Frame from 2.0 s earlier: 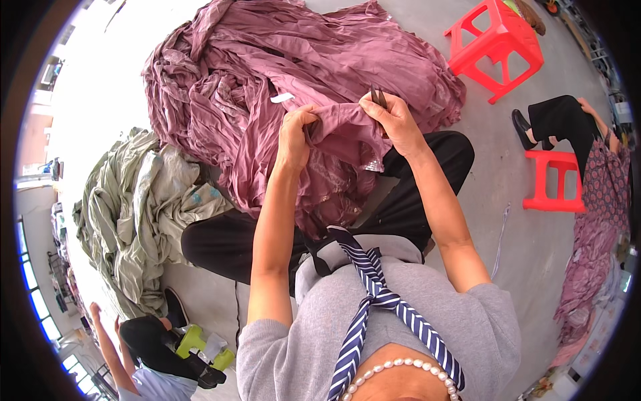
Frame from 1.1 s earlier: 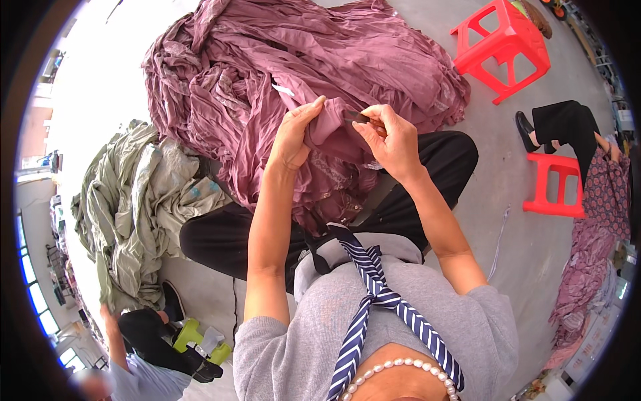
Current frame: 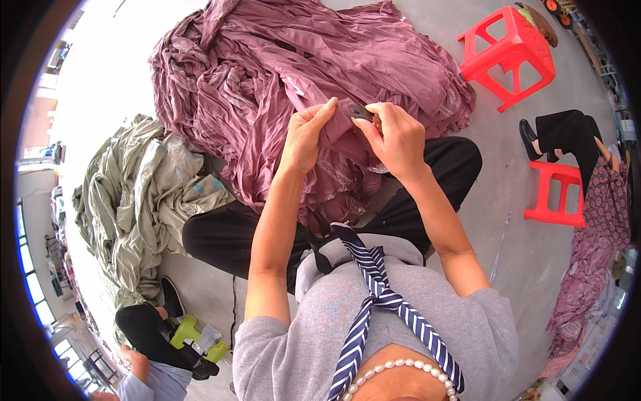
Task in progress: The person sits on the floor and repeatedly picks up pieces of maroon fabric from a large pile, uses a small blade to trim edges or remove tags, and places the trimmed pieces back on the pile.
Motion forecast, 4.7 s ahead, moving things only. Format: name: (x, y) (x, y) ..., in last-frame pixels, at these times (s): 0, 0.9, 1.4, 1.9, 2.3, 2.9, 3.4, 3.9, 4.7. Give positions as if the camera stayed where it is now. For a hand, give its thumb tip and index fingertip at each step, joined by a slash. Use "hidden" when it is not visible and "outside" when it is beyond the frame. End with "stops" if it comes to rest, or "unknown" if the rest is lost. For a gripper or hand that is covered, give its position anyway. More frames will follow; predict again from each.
small dark thread snips: (365, 114) (362, 114) (359, 114) (389, 94) (367, 115) (350, 124) (525, 21) (477, 63) (371, 158)
maroon garment with white tag: (333, 125) (331, 125) (328, 125) (329, 126) (331, 123) (328, 124) (415, 64) (385, 80) (385, 80)
left hand: (330, 106)/(341, 105) (329, 104)/(342, 108) (326, 105)/(340, 107) (320, 109)/(331, 104) (311, 107)/(322, 98) (315, 107)/(328, 106) (257, 156)/(247, 152) (263, 169)/(261, 171) (282, 140)/(285, 143)
right hand: (357, 124)/(373, 110) (356, 122)/(369, 108) (351, 122)/(365, 109) (377, 95)/(387, 88) (355, 118)/(359, 109) (334, 141)/(341, 111) (513, 14)/(509, 17) (359, 162)/(367, 147) (362, 160)/(366, 154)

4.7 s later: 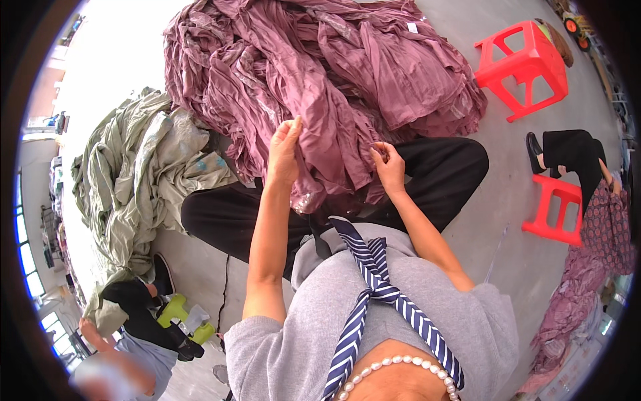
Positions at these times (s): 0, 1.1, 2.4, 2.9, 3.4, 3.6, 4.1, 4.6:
small dark thread snips: (381, 150) (429, 110) (367, 121) (355, 127) (388, 116) (392, 110) (352, 76) (355, 107)
maroon garment with silver zigzag pattern: (325, 135) (356, 121) (333, 131) (332, 130) (344, 139) (346, 139) (336, 132) (271, 113)
left hand: (296, 120)/(298, 123) (311, 153)/(309, 142) (316, 128)/(319, 120) (325, 124)/(323, 121) (318, 129)/(327, 123) (317, 133)/(329, 128) (345, 108)/(331, 93) (129, 35)/(148, 17)
right hand: (371, 151)/(375, 146) (419, 107)/(408, 103) (363, 129)/(368, 123) (354, 134)/(364, 125) (374, 114)/(373, 126) (378, 106)/(375, 117) (332, 94)/(321, 91) (334, 158)/(346, 138)

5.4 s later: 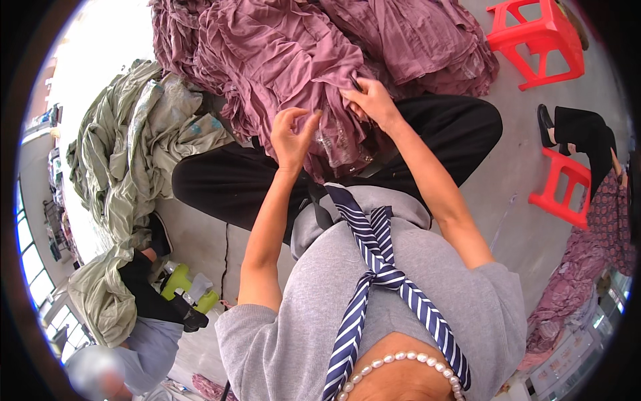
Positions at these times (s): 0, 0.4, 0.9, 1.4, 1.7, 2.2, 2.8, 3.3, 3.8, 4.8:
small dark thread snips: (360, 88) (292, 31) (351, 54) (383, 70) (418, 59) (430, 59) (466, 89) (347, 105) (407, 120) (346, 83)
maroon garment with silver zigzag pattern: (301, 70) (294, 73) (298, 70) (306, 71) (316, 69) (321, 75) (335, 81) (310, 78) (324, 79) (309, 76)
left hand: (315, 115)/(304, 109) (320, 70)/(324, 64) (272, 69)/(289, 61) (202, 58)/(213, 49) (208, 50)/(220, 48) (224, 51)/(235, 50) (268, 80)/(267, 79) (324, 110)/(317, 100) (311, 100)/(318, 98) (302, 72)/(311, 75)
right hand: (342, 93)/(347, 99) (270, 49)/(271, 45) (310, 98)/(323, 80) (374, 71)/(375, 68) (391, 58)/(390, 49) (403, 58)/(402, 44) (449, 81)/(448, 74) (343, 107)/(340, 92) (398, 122)/(399, 113) (334, 86)/(342, 83)

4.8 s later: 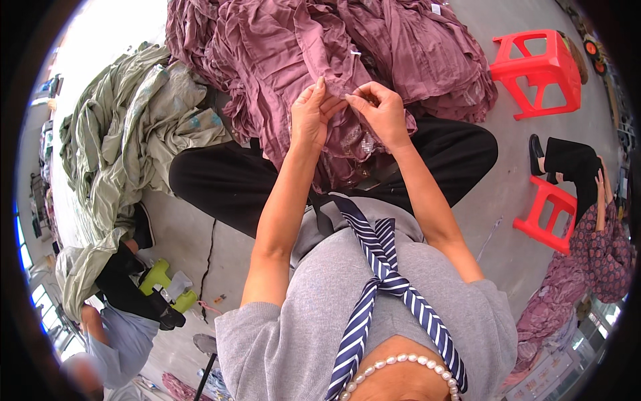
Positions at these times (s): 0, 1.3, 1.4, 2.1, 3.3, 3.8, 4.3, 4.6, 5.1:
small dark thread snips: (361, 97) (373, 91) (373, 90) (359, 86) (385, 92) (433, 71) (430, 91) (428, 100) (436, 117)
maroon garment with silver zigzag pattern: (325, 85) (320, 75) (320, 75) (317, 71) (326, 71) (352, 87) (360, 96) (354, 77) (347, 86)
left hand: (319, 80)/(327, 85) (323, 76)/(330, 83) (323, 75)/(330, 82) (309, 72)/(318, 77) (334, 87)/(334, 49) (360, 58)/(371, 67) (372, 87)/(363, 88) (372, 143)/(386, 91) (318, 89)/(323, 84)
right hand: (348, 98)/(356, 97) (370, 94)/(377, 87) (370, 94)/(376, 87) (355, 91)/(364, 83) (376, 91)/(376, 86) (414, 66)/(410, 71) (404, 79)/(401, 83) (417, 91)/(409, 93) (425, 111)/(418, 112)

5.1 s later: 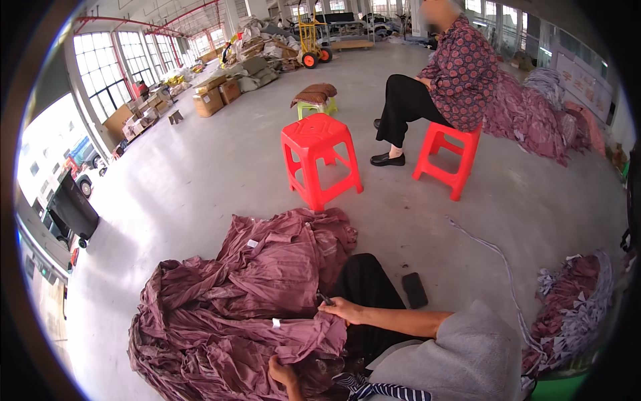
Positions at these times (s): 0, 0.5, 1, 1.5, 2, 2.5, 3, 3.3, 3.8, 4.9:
maroon garment with silver zigzag pattern: (290, 339) (274, 343) (276, 336) (286, 295) (269, 278) stops
maroon garment with silver zigzag pattern: hidden hidden hidden (278, 375) (278, 375) (292, 358) (280, 361) stops
left hand: (280, 362)/(278, 357) (296, 348)/(284, 343) (304, 342)/(302, 342) (266, 373)/(264, 372) (313, 379)/(291, 382) (294, 389)/(291, 389) (297, 374)/(288, 380) (293, 377)/(272, 391) (299, 377)/(277, 390) (297, 377)/(278, 387)
right hand: (319, 309)/(319, 313) (302, 334)/(294, 331) (321, 319)/(329, 322) (292, 215)/(292, 218) (309, 293)/(308, 284) (331, 337)/(333, 334) (322, 345)/(321, 339) (324, 351)/(323, 346) (326, 350)/(327, 344) (326, 347)/(328, 342)

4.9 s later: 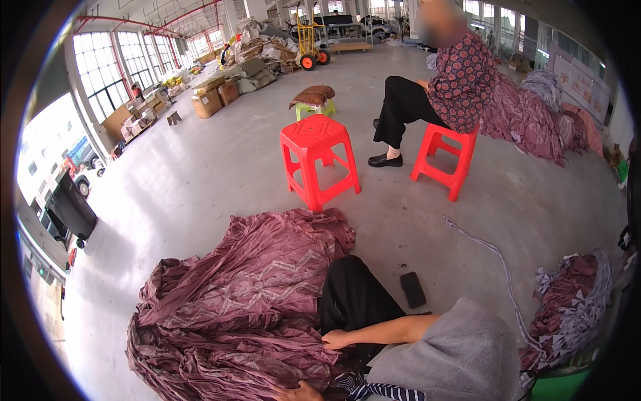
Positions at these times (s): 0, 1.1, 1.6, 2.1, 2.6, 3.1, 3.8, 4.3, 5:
small dark thread snips: hidden hidden hidden (268, 355) (268, 335) (271, 356) (309, 331) (323, 315) hidden
maroon garment with silver zigzag pattern: (282, 363) (290, 376) (267, 394) (246, 398) (240, 387) (234, 398) (241, 398) (270, 377) (254, 388)
left hand: (296, 378)/(277, 390) outside (252, 395)/(250, 387) (239, 372)/(234, 365) (268, 364)/(252, 360) (262, 356)/(256, 357) (285, 400)/(284, 400) (314, 362)/(306, 360) (315, 354)/(303, 359)
right hand: (324, 348)/(325, 343) (344, 378)/(340, 375) (318, 348)/(317, 340) (266, 366)/(264, 363) (259, 336)/(258, 341) (279, 364)/(271, 356) (305, 344)/(301, 346) (319, 325)/(320, 319) (332, 365)/(331, 367)

